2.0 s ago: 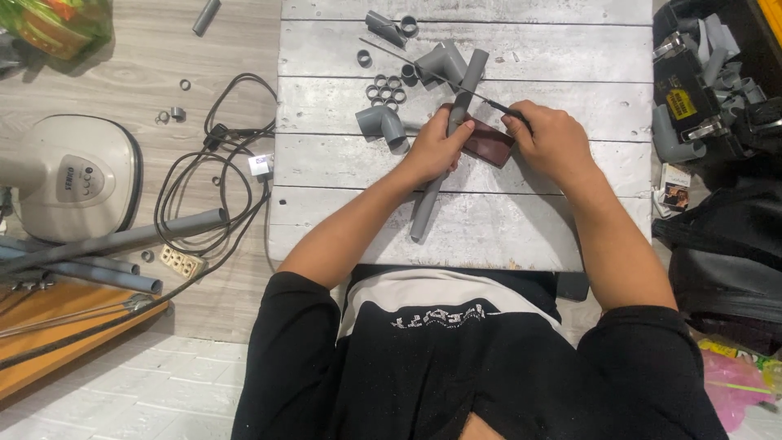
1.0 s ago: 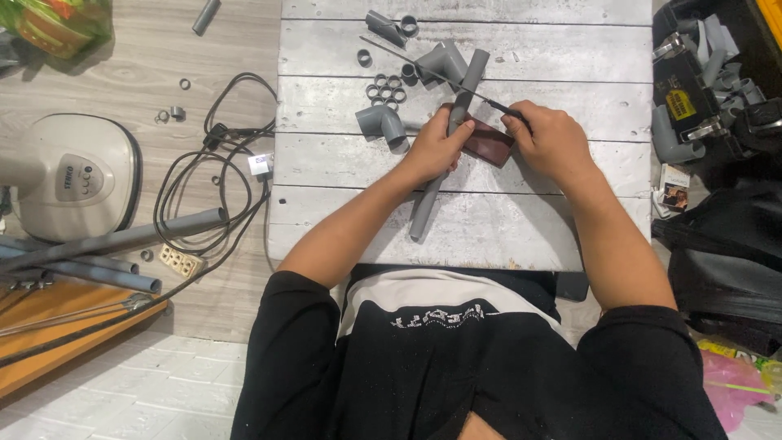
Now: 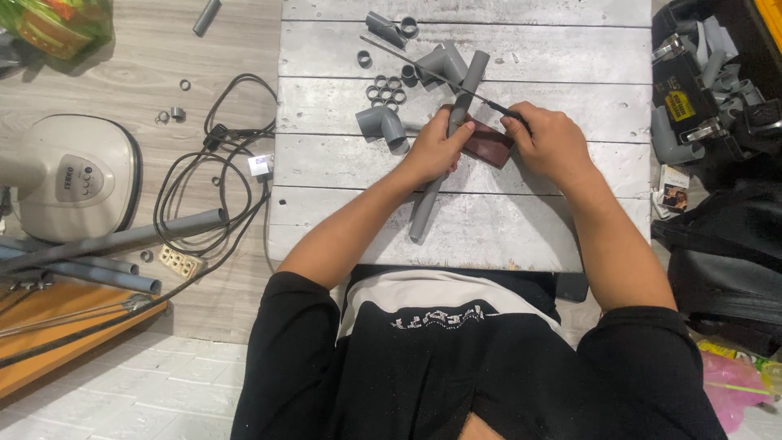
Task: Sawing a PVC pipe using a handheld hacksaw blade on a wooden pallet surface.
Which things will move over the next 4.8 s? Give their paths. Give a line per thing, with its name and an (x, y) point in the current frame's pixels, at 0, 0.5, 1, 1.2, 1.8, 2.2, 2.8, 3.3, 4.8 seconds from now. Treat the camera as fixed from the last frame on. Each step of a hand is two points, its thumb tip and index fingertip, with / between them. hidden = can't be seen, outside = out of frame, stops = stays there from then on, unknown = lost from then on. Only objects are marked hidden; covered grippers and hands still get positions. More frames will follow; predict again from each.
saw blade with black handle: (447, 81) (447, 80) (447, 81) (447, 81) (447, 81) (447, 80) (752, 56) (541, 78) (469, 80)
right hand: (506, 116)/(511, 121) (505, 116)/(510, 121) (506, 116)/(510, 122) (504, 116)/(511, 121) (506, 118)/(511, 122) (518, 113)/(521, 104) (701, 72)/(689, 55) (564, 87)/(561, 103) (530, 94)/(540, 128)

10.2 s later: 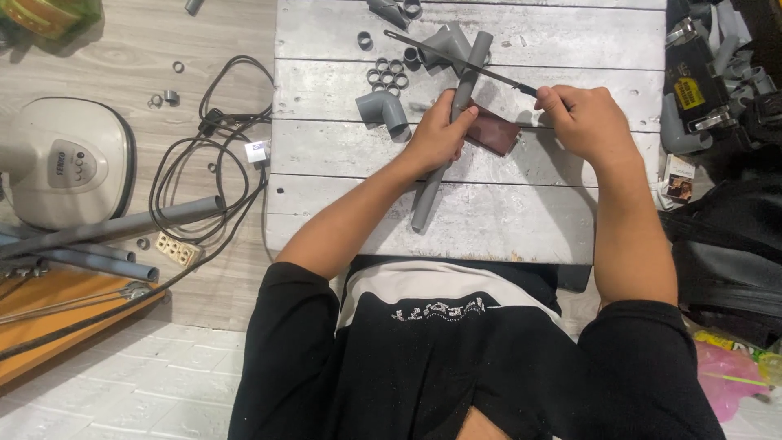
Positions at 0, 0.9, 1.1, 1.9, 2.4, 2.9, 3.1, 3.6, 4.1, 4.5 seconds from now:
right hand: (542, 81)/(549, 115) (524, 89)/(527, 114) (525, 91)/(527, 113) (528, 97)/(522, 107) stops

